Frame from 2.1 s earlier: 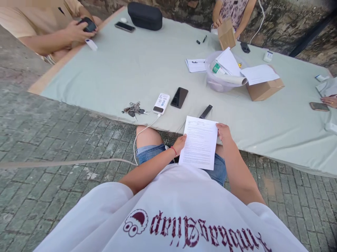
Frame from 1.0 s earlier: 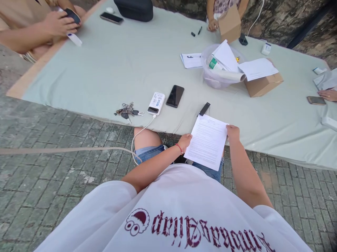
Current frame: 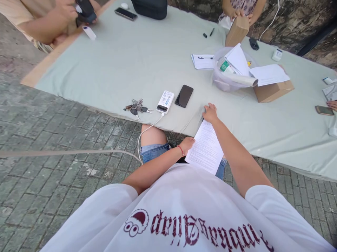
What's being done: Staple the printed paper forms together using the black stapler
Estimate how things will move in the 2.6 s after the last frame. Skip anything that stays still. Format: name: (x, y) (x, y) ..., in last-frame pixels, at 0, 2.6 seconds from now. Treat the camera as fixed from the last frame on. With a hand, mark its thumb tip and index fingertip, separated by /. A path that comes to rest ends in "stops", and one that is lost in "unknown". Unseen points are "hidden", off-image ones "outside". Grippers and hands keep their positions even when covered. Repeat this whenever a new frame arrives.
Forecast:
right hand: (203, 113)/(204, 107) (221, 147)/(220, 149)

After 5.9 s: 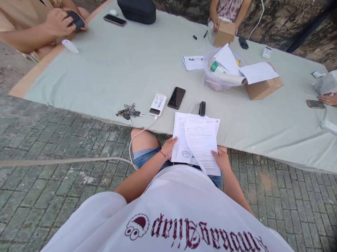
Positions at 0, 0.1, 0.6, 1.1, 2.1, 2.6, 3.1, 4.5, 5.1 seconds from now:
stack of printed paper forms: (196, 142) (199, 141) (188, 138) (193, 138) (194, 137) (188, 136) (186, 138) (203, 124) (205, 115)
left hand: (179, 137)/(181, 139) (179, 137)/(180, 138) (175, 138)/(178, 138) (176, 138)/(178, 139) (175, 138)/(178, 138) (173, 136)/(177, 138) (175, 138)/(177, 138) (190, 125)/(191, 117) (193, 124)/(192, 119)
right hand: (212, 151)/(211, 149) (218, 149)/(217, 148) (242, 149)/(241, 146) (210, 143)/(208, 143) (211, 138)/(211, 144) (202, 137)/(202, 143) (204, 141)/(204, 143) (205, 129)/(205, 125) (206, 127)/(206, 123)

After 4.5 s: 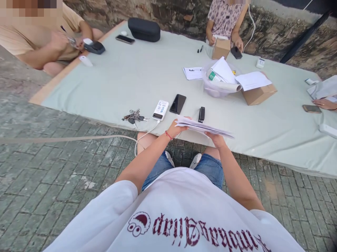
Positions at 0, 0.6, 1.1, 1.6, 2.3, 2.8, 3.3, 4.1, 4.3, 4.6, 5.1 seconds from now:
stack of printed paper forms: (203, 127) (204, 119) (196, 140) (194, 142) (199, 152) (200, 145) (200, 144) (199, 144) (199, 145) (197, 142) (194, 145)
left hand: (190, 128)/(192, 121) (193, 127)/(192, 123) (186, 133)/(189, 136) (189, 135)/(194, 138) (196, 137)/(201, 144) (195, 138)/(202, 143) (188, 134)/(193, 139) (196, 138)/(199, 144) (196, 138)/(199, 144) (192, 136)/(197, 141) (186, 134)/(189, 140)
right hand: (204, 132)/(205, 128) (206, 130)/(206, 127) (209, 146)/(204, 143) (220, 132)/(220, 125) (194, 125)/(191, 126) (206, 118)/(204, 121) (219, 125)/(219, 126) (199, 115)/(204, 118) (199, 116)/(204, 118) (210, 116)/(209, 121) (212, 125)/(212, 128)

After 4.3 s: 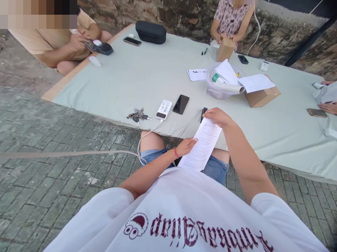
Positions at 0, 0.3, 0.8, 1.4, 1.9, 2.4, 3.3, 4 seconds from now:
stack of printed paper forms: (201, 145) (199, 142) (196, 146) (197, 145) (204, 144) (208, 146) (208, 147) (205, 149)
left hand: (198, 138)/(201, 144) (194, 136)/(198, 141) (188, 134)/(191, 140) (187, 134)/(190, 139) (194, 132)/(196, 137) (198, 139)/(195, 143) (192, 142)/(193, 147) (191, 145)/(189, 148)
right hand: (201, 117)/(207, 119) (212, 117)/(211, 122) (214, 126)/(214, 129) (212, 129)/(211, 129) (215, 128)/(216, 130) (223, 132)/(223, 133) (226, 133)/(227, 133) (200, 107)/(202, 102)

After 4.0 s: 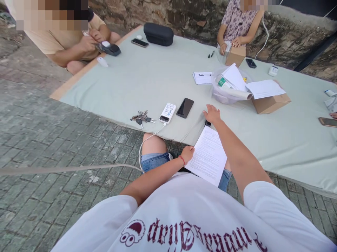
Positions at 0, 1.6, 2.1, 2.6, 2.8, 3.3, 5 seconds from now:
stack of printed paper forms: (208, 155) (205, 156) (209, 151) (200, 144) (201, 144) (200, 142) (207, 145)
left hand: (193, 150)/(192, 153) (191, 152)/(189, 157) (189, 153)/(191, 153) (191, 152)/(191, 153) (189, 152)/(190, 151) (186, 150)/(188, 149) (184, 144)/(190, 146)
right hand: (205, 111)/(207, 106) (227, 161)/(223, 164) (218, 158)/(217, 153) (212, 153)/(212, 154) (213, 156)/(213, 158) (219, 153)/(217, 154) (217, 153)/(216, 156)

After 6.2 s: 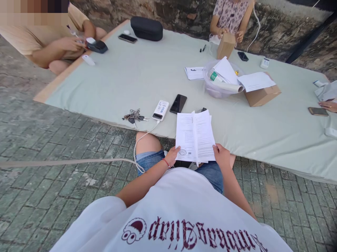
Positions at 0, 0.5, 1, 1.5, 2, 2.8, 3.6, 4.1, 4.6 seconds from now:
stack of printed paper forms: (195, 137) (194, 136) (193, 137) (198, 141) (209, 120) (209, 124) (204, 142) (203, 141) (201, 140)
left hand: (182, 146)/(184, 146) (179, 142)/(184, 145) (182, 145)/(184, 145) (184, 148)/(186, 150) (190, 130)/(189, 123) (194, 134)/(194, 124) (191, 138)/(196, 141) (189, 135)/(195, 140) (185, 136)/(192, 139)
right hand: (214, 146)/(212, 148) (211, 146)/(209, 147) (208, 151)/(207, 151) (209, 150)/(205, 148) (215, 129)/(216, 124) (209, 133)/(212, 123) (217, 145)/(213, 143) (216, 145)/(213, 142) (218, 145)/(215, 144)

